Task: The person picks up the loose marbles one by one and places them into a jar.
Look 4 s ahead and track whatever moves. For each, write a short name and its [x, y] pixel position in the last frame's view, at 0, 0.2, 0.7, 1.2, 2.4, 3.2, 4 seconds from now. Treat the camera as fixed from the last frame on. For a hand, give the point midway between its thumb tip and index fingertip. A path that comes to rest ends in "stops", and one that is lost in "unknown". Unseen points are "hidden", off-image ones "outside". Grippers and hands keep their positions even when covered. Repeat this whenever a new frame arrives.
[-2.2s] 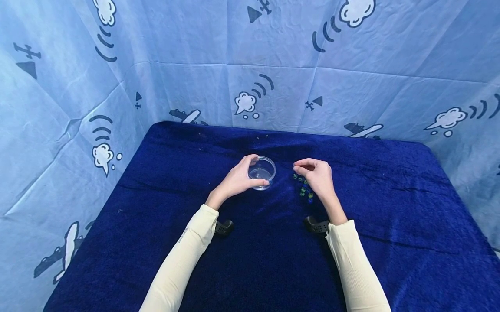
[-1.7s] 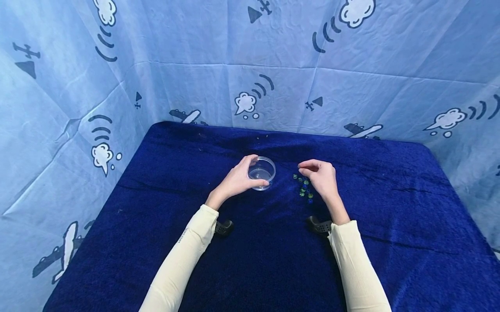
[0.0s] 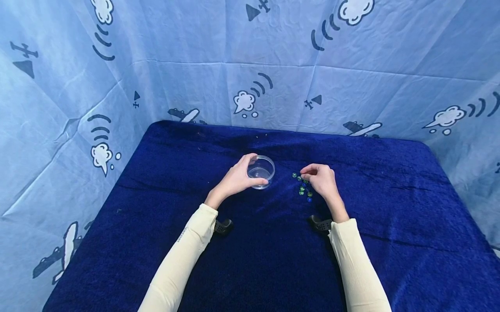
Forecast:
blue glass marble: [302, 175] [302, 174] [303, 170] [299, 167] [280, 166] [274, 168] [271, 169]
right hand: [312, 174] [312, 172] [313, 168] [310, 165] [290, 166] [284, 168] [281, 169]

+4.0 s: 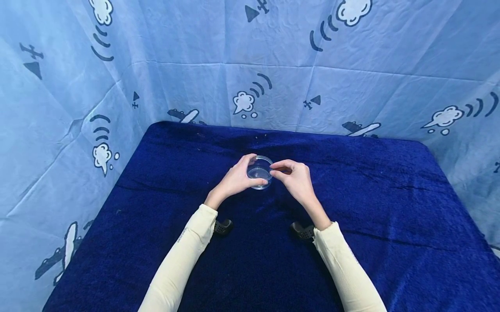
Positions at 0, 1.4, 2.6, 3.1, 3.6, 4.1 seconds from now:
right hand: [281, 169] [281, 168] [291, 163] [298, 164] [304, 166] [307, 170]

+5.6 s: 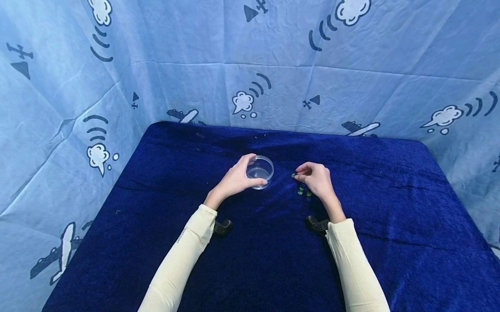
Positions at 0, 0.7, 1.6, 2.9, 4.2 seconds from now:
green glass marble: [297, 176] [291, 167] [274, 168] [266, 171] [266, 170]
right hand: [306, 174] [301, 167] [284, 167] [277, 170] [277, 170]

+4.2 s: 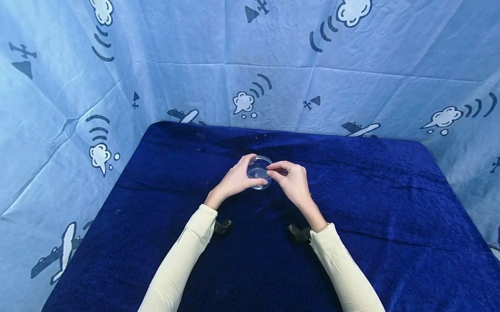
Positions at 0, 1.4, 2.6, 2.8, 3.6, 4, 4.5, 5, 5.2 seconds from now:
green glass marble: hidden hidden [304, 181] [304, 181] [304, 180] [304, 179] [302, 173] [289, 169] [281, 168]
right hand: [278, 170] [284, 166] [306, 167] [309, 171] [313, 179] [313, 179] [312, 173] [299, 169] [292, 168]

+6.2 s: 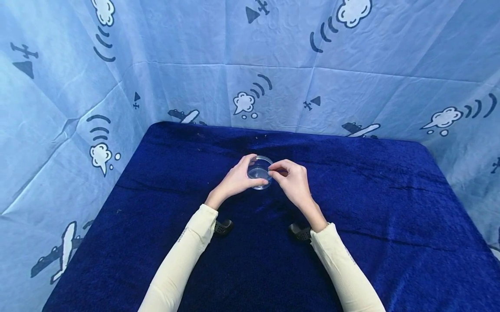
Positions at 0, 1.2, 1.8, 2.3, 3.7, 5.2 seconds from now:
right hand: [279, 170] [280, 168] [282, 165] [289, 162] [304, 166] [311, 183]

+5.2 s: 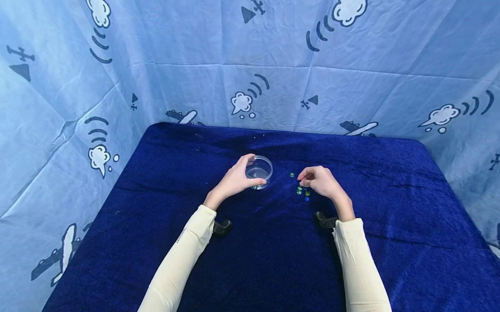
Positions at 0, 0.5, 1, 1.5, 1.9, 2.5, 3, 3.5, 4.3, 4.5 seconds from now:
blue glass marble: [300, 183] [299, 176] [291, 170] [282, 168] [273, 168] [266, 169] [265, 170] [264, 170] hidden hidden
right hand: [310, 182] [309, 175] [301, 171] [292, 168] [283, 168] [277, 168] stops

